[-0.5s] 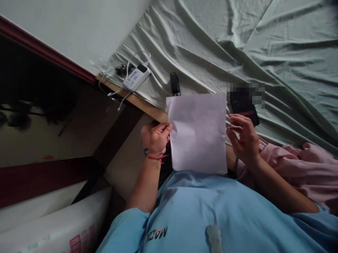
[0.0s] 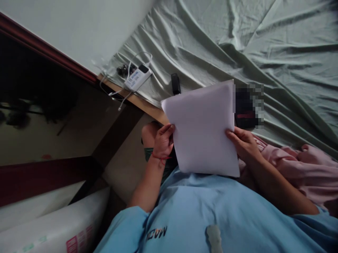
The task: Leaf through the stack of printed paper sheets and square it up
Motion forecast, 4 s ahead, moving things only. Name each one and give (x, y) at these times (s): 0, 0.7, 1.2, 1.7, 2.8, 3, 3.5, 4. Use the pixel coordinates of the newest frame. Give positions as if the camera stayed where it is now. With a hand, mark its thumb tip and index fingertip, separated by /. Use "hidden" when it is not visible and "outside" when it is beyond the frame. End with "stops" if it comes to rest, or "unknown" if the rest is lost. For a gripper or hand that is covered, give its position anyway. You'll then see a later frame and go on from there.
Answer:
stack of white printed paper sheets: (203, 131) (204, 133) (205, 135) (206, 126) (205, 132) (205, 136) (202, 139) (200, 138)
left hand: (176, 126)/(171, 127) (173, 112)/(172, 114) (174, 112)/(173, 113) (175, 105)/(174, 106) (164, 106)/(163, 96) (165, 120)/(168, 126) (175, 137)/(178, 140) (186, 144)/(189, 145)
right hand: (226, 132)/(219, 129) (224, 131)/(219, 130) (223, 123)/(224, 126) (220, 113)/(222, 115) (219, 118)/(221, 120) (219, 124)/(222, 125) (216, 128)/(218, 127) (215, 123)/(217, 126)

